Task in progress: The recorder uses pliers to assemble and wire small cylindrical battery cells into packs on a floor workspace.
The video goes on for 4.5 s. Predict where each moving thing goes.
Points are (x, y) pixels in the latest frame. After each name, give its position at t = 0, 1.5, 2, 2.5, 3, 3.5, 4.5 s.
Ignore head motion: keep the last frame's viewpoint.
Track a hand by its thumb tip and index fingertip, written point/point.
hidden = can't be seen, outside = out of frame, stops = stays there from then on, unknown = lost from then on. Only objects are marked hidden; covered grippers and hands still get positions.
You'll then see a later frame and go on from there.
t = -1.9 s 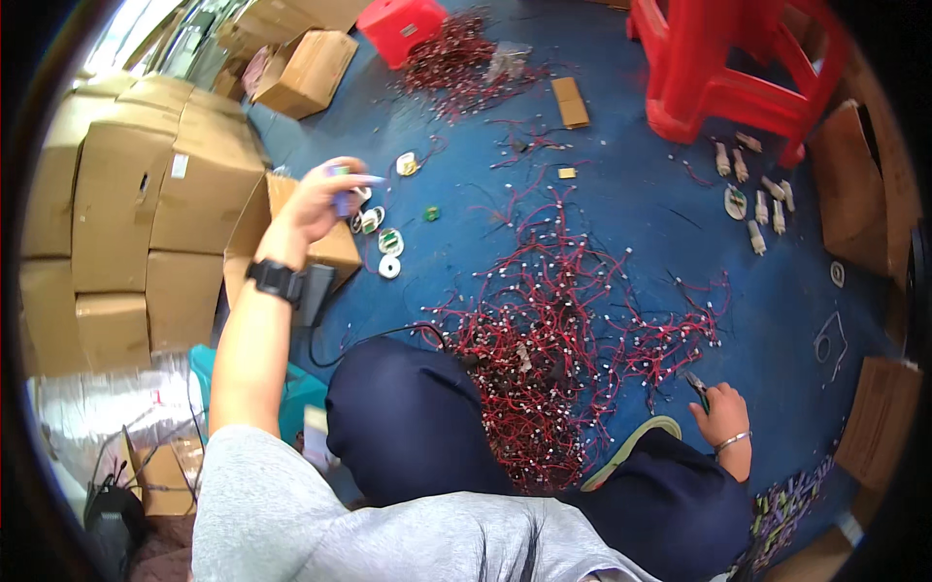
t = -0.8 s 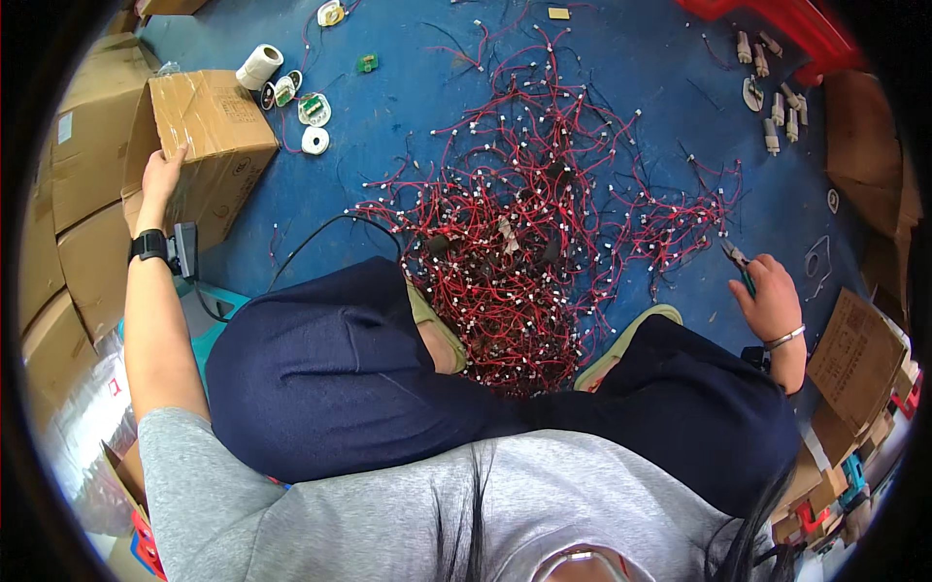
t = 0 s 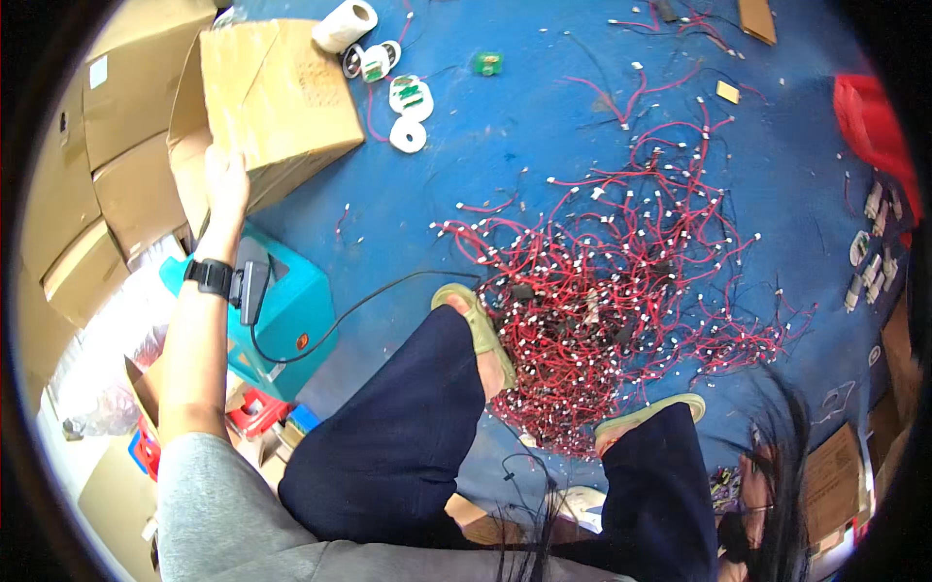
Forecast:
left hand: (237, 148)/(234, 146) (247, 505)/(253, 501) (213, 482)/(222, 478) (207, 467)/(217, 462) (188, 473)/(197, 468) (165, 506)/(177, 503) outside
right hand: (744, 458)/(758, 448) outside unknown

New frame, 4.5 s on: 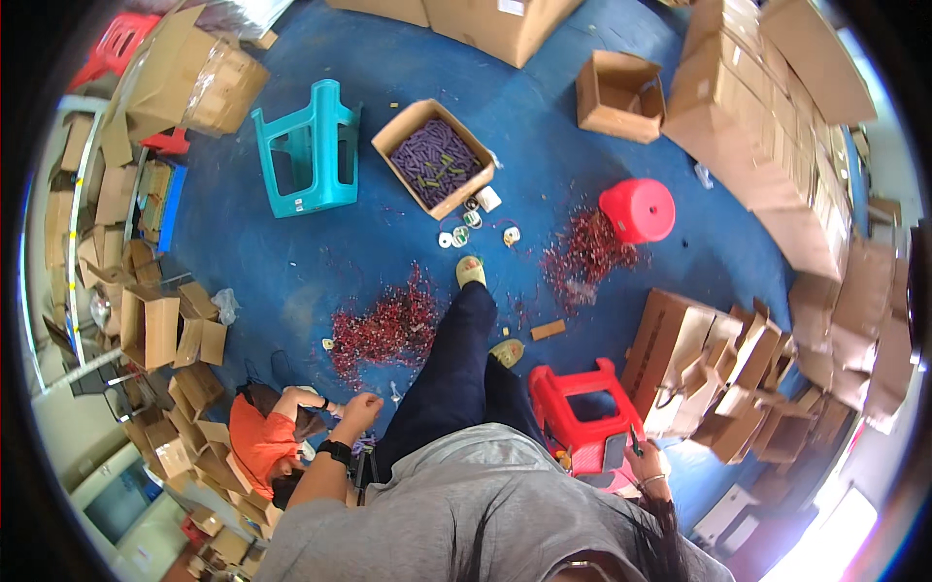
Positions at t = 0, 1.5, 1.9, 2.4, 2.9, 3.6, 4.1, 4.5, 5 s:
green-handled cutting pliers: (635, 442) (585, 126) (507, 162) (510, 158) (506, 130) (503, 127) (427, 184) (343, 256) (363, 276)
open cardboard box of purple and green battery cells: (434, 159) (434, 159) (434, 159) (434, 159) (436, 157) (449, 154) (397, 243) (361, 311) (348, 350)
left hand: (380, 396)/(378, 399) (523, 393)/(530, 394) (464, 390)/(470, 392) (422, 286)/(427, 289) (432, 210)/(435, 220) (412, 203)/(415, 205) (391, 296)/(394, 303) (369, 366)/(374, 369) (380, 391)/(382, 393)
right hand: (623, 451)/(632, 449) (591, 128)/(596, 118) (518, 179)/(509, 166) (515, 170)/(523, 160) (503, 140)/(519, 141) (493, 137)/(500, 136) (431, 193)/(432, 183) (350, 258)/(351, 251) (372, 280)/(373, 273)

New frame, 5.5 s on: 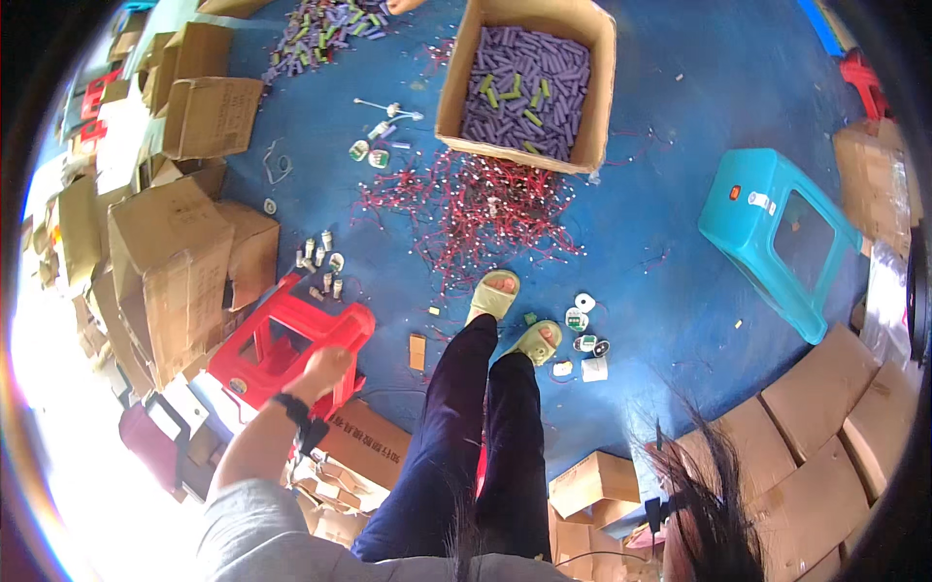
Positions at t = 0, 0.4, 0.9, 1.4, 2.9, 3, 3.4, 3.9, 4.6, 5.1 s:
green-handled cutting pliers: (660, 438) (655, 467) (647, 471) (492, 402) (475, 408) (470, 405) (471, 340) (606, 370) (511, 345) (416, 346)
left hand: (352, 357)/(349, 366) (359, 497)/(363, 499) (355, 489)/(360, 488) (289, 444)/(295, 447) (230, 399)/(239, 402) (230, 397)/(240, 401) (229, 391)/(238, 392) (239, 377)/(251, 378) (238, 338)/(250, 343) (245, 389)/(249, 383)
right hand: (649, 413)/(654, 417) (641, 478)/(647, 481) (632, 478)/(642, 480) (476, 423)/(496, 419) (451, 424)/(481, 434) (446, 424)/(476, 431) (444, 359)/(468, 360) (577, 385)/(599, 392) (480, 360)/(501, 374) (385, 367)/(415, 360)

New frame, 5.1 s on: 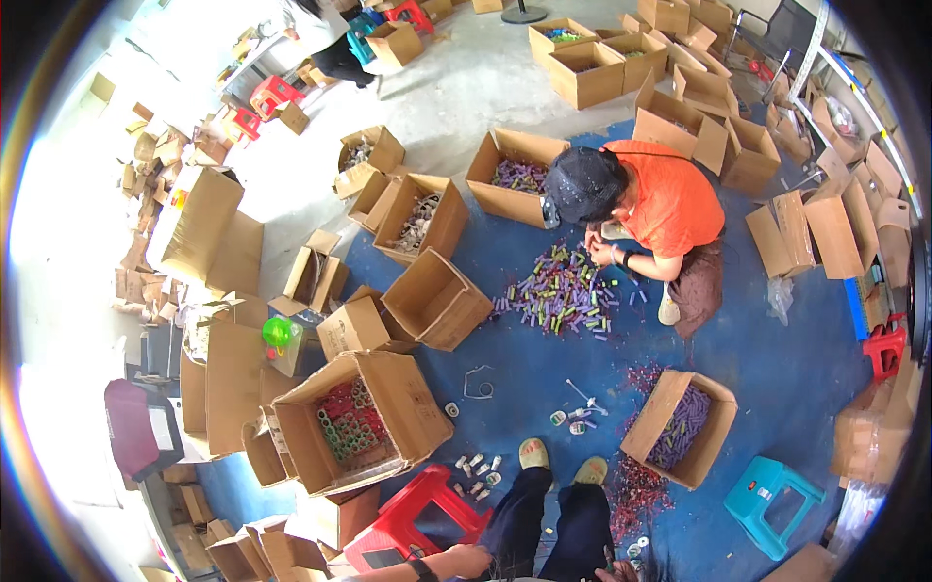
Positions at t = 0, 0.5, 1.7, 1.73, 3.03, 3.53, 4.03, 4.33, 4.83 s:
green-handled cutting pliers: (609, 560) (621, 571) (631, 541) (630, 542) (660, 486) (651, 468) (699, 466) (710, 403) (656, 381)
bunch of white plastic lamp parts with green circuit boards and cells: (578, 412) (578, 412) (581, 422) (581, 423) (460, 467) (447, 468) (474, 429) (489, 400) (436, 346)
left hand: (485, 569)/(480, 564) (530, 508)/(524, 507) (578, 432)/(573, 428) (578, 432)/(574, 429) (469, 471)/(465, 465) (460, 475)/(454, 471) (488, 430)/(480, 428) (499, 397)/(492, 394) (446, 346)/(440, 344)
right hand: (589, 569)/(601, 566) (618, 578)/(621, 581) (624, 546)/(634, 538) (622, 547)/(633, 539) (656, 497)/(672, 499) (651, 483)/(667, 482) (702, 477)/(706, 474) (705, 417)/(709, 416) (661, 394)/(669, 391)

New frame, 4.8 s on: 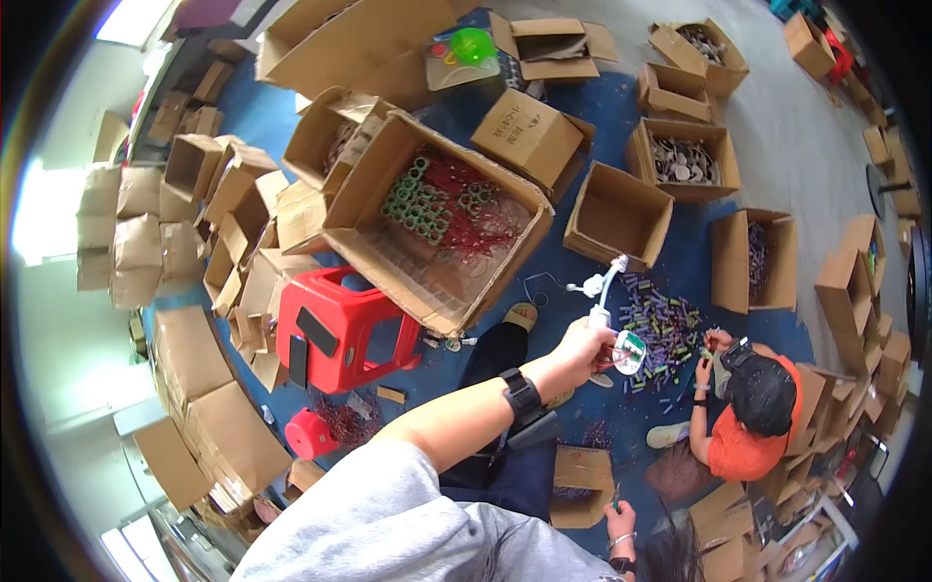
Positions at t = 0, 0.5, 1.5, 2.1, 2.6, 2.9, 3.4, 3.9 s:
green-handled cutting pliers: (616, 498) (588, 470) (571, 477) (583, 488) hidden hidden hidden (528, 485)
bunch of white plastic lamp parts with green circuit boards and cells: (609, 323) (538, 166) (619, 94) (551, 107) (523, 113) (521, 130) stops
left hand: (616, 341)/(614, 330) (537, 171)/(541, 162) (607, 95)/(607, 95) (554, 107)/(552, 108) (526, 121)/(523, 122) (513, 123)/(510, 126) (616, 115)/(619, 114) (639, 327)/(656, 320)
right hand: (606, 507)/(609, 510) (580, 475)/(586, 479) (558, 478)/(563, 484) (569, 493)/(574, 498) (537, 529)/(535, 531) (535, 509)/(532, 512) (509, 476)/(509, 484) (518, 484)/(526, 486)

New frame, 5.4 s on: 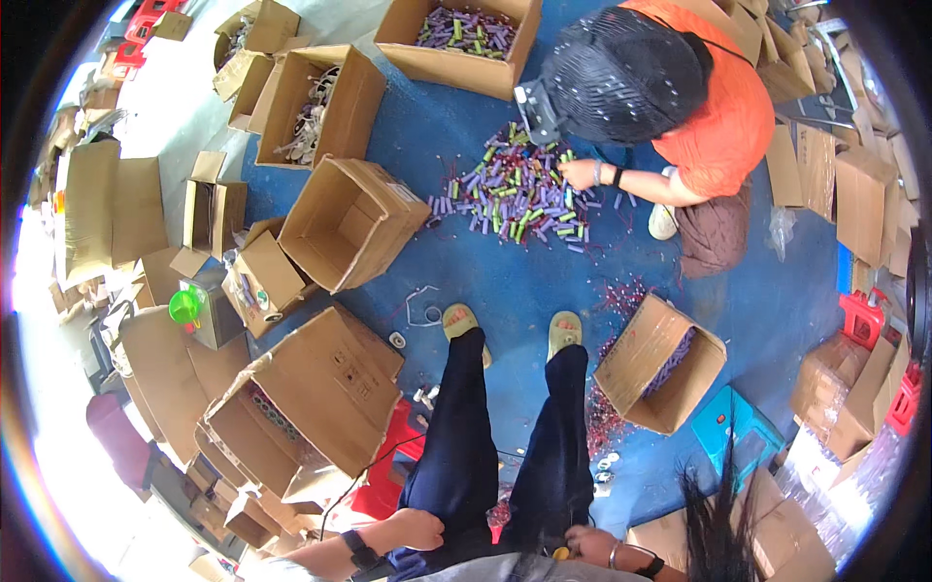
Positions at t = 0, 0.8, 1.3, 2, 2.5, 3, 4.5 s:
green-handled cutting pliers: hidden (636, 423) (626, 380) (597, 310) (571, 278) (558, 262) (543, 389)
left hand: (440, 539)/(432, 536) (476, 384)/(470, 387) (444, 357)/(439, 358) (462, 294)/(459, 297) (494, 236)/(495, 234) (511, 211)/(505, 212) (483, 246)/(478, 244)
right hand: (565, 556)/(571, 549) (631, 417)/(631, 423) (615, 389)/(614, 376) (589, 325)/(592, 316) (568, 288)/(572, 282) (558, 274)/(562, 265) (546, 404)/(541, 392)

